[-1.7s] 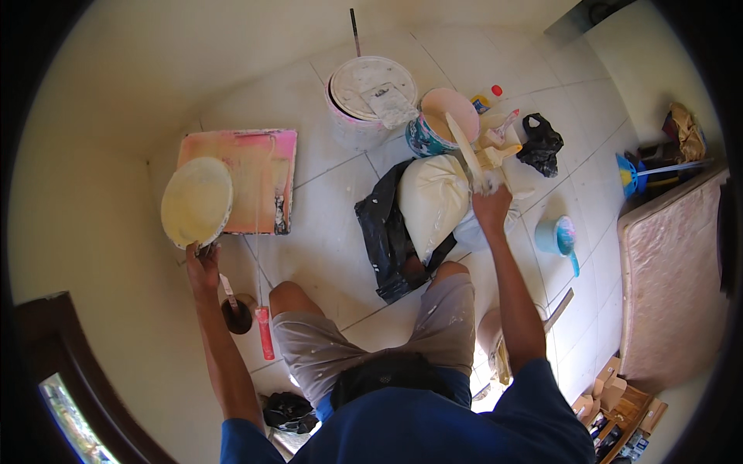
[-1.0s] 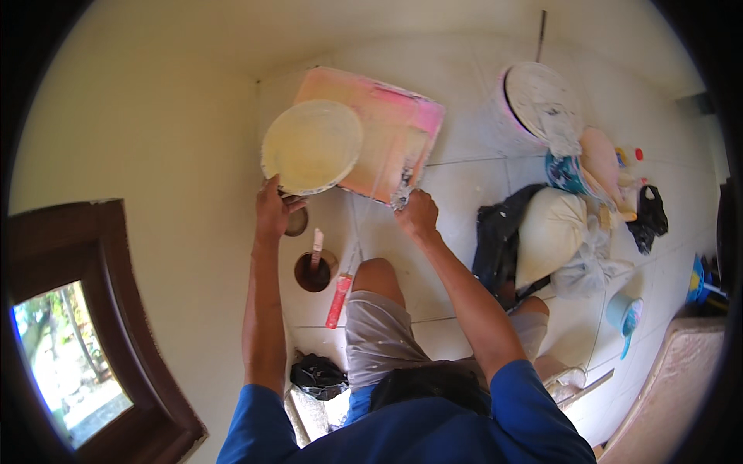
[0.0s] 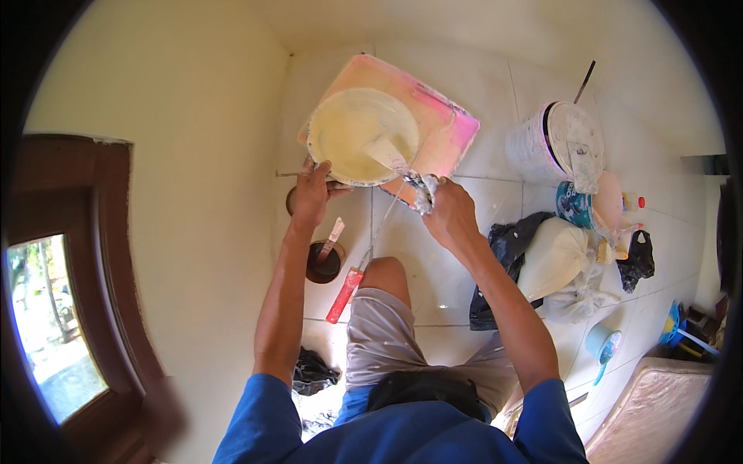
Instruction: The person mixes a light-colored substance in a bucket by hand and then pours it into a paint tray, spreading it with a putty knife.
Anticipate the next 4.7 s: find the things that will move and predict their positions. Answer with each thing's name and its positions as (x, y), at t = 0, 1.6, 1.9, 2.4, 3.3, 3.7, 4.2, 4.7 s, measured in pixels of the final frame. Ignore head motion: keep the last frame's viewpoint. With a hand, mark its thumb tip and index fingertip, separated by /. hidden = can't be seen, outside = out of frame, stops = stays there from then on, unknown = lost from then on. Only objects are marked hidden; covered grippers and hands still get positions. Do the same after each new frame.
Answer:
round white mixing bucket: (363, 137) (372, 119) (379, 118) (414, 127) (422, 122) (406, 108) (403, 112) (403, 127)
putty knife with wrapped handle: (405, 173) (384, 94) (397, 96) (387, 96) (409, 109) (373, 85) (395, 100) (347, 94)
left hand: (327, 162)/(330, 150) (360, 154)/(370, 149) (369, 157)/(373, 147) (379, 154)/(385, 146) (395, 156)/(406, 150) (388, 143)/(399, 140) (391, 147)/(402, 143) (401, 152)/(410, 147)
right hand: (425, 196)/(430, 191) (395, 86)/(397, 66) (406, 82)/(410, 59) (378, 85)/(371, 59) (410, 96)/(414, 67) (371, 74)/(382, 49) (395, 87)/(399, 65) (353, 87)/(359, 73)

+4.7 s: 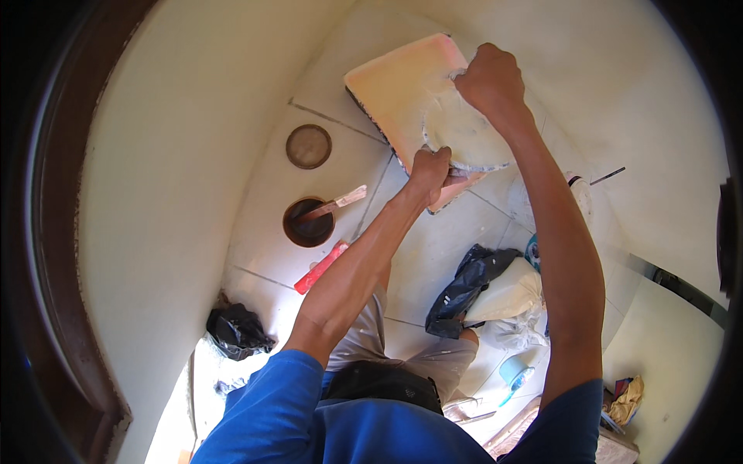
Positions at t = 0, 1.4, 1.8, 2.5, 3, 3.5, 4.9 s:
round white mixing bucket: (462, 130) (472, 142) (473, 154) (445, 259) stops
putty knife with wrapped handle: (455, 77) (503, 96) (543, 140) (512, 266) (505, 294) (498, 314) (504, 351)
long paint roller with red handle: (325, 263) (325, 263) (325, 263) (325, 263) (329, 256) (333, 246) (477, 291)
left hand: (451, 152)/(456, 150) (438, 159)/(435, 148) (431, 175)/(431, 157) (408, 250)/(409, 238) (348, 244)/(335, 222) (340, 254)/(321, 245) (475, 299)/(462, 288)
right hand: (469, 76)/(478, 68) (517, 115)/(525, 109) (546, 160)/(560, 161) (511, 292)/(511, 290) (503, 317)/(503, 312) (494, 335)/(495, 332) (494, 372)/(495, 370)

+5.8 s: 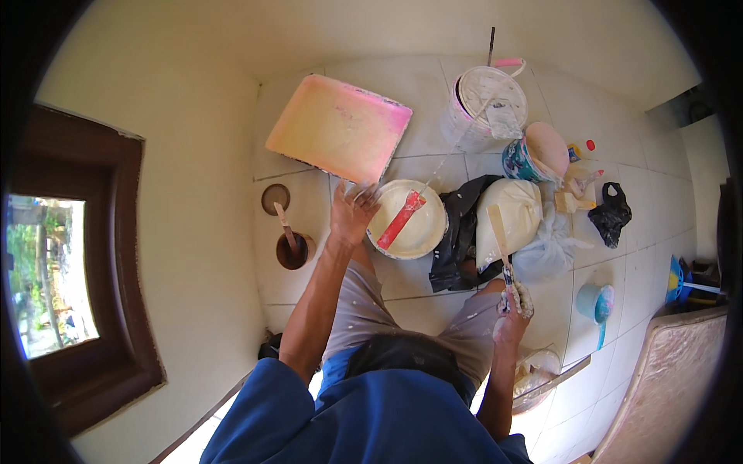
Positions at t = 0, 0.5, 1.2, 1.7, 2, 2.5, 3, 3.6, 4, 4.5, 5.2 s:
putty knife with wrapped handle: (505, 255) (507, 262) (508, 247) (511, 243) (493, 229) (539, 298) (586, 322) (554, 411) (553, 375) (530, 418) (545, 395)
pink paint tray: (340, 129) (342, 135) (340, 141) (326, 140) (355, 157) (463, 234) (526, 290) (534, 337) (526, 357) (518, 358) (514, 349)
left hand: (343, 180)/(369, 181) (329, 161)/(336, 159) (313, 171)/(316, 163) (272, 175)/(282, 161) (276, 192)/(291, 178) (389, 269)/(409, 249) (465, 311)/(486, 294) (498, 363)/(515, 341) (501, 376)/(513, 365) (492, 376)/(502, 365) (504, 356)/(506, 353)
right hand: (509, 287)/(511, 284) (511, 289)/(513, 287) (513, 277)/(516, 273) (516, 270)/(522, 265) (519, 274)/(548, 259) (550, 331)/(560, 325) (592, 357)/(606, 355) (554, 435)/(564, 430) (559, 394)/(568, 392) (530, 438)/(534, 436) (541, 419)/(547, 416)

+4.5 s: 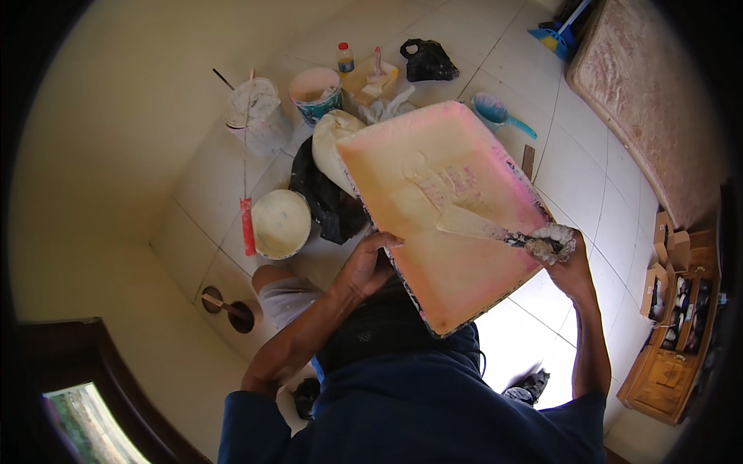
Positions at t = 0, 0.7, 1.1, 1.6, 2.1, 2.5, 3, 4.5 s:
putty knife with wrapped handle: (502, 234) (479, 202) (493, 217) (473, 166) (450, 162) (429, 179) (420, 180) (446, 161)
pink paint tray: (443, 212) (435, 210) (442, 205) (442, 205) (441, 202) (436, 201) stops
left hand: (398, 240)/(406, 226) (389, 217)/(404, 216) (397, 220)/(414, 220) (407, 235)/(419, 229) (397, 218)/(418, 220) (385, 210)/(414, 215) (392, 217)/(409, 220) (390, 243)/(407, 235)
right hand: (528, 248)/(533, 243) (506, 221)/(513, 214) (517, 233)/(524, 226) (486, 181)/(490, 176) (467, 186)/(468, 168) (450, 188)/(456, 173) (451, 183)/(463, 165) (465, 173)/(470, 161)

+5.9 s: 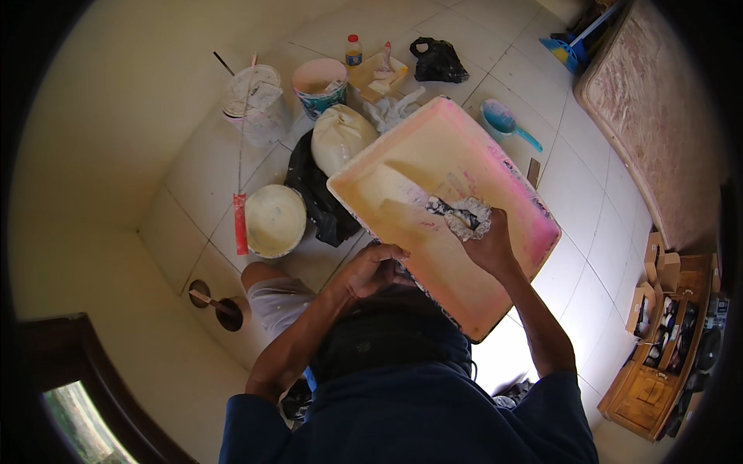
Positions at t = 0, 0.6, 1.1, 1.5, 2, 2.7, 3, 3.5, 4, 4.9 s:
putty knife with wrapped handle: (431, 204) (447, 204) (457, 201) (493, 216) (465, 226) (465, 191) (468, 176) (479, 156) (445, 187) (465, 190)
right hand: (451, 223)/(456, 209) (459, 226)/(466, 213) (473, 221)/(485, 209) (514, 236)/(527, 221) (483, 240)/(498, 226) (482, 200)/(489, 193) (489, 181)/(495, 177) (490, 167)/(497, 163) (463, 197)/(472, 186) (483, 203)/(489, 194)

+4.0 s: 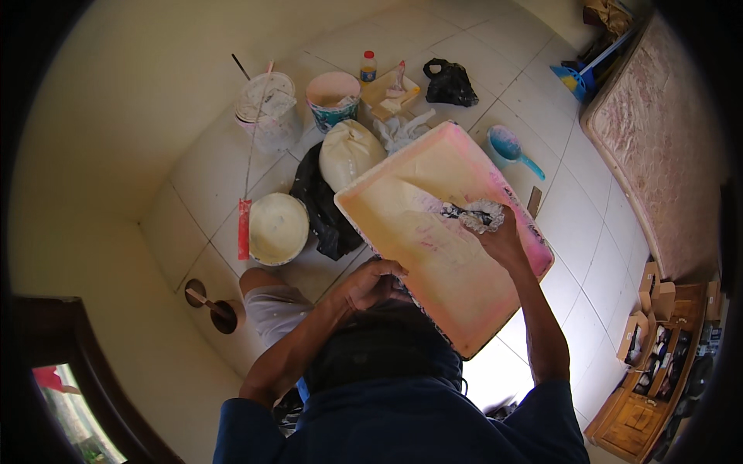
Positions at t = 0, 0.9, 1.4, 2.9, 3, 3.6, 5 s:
putty knife with wrapped handle: (447, 210) (466, 213) (430, 229) (482, 207) (481, 205) (483, 188) (457, 201)
right hand: (463, 220)/(473, 210) (483, 228)/(489, 219) (449, 258)/(459, 229) (484, 230)/(496, 217) (485, 228)/(496, 216) (489, 203)/(495, 201) (463, 221)/(476, 209)

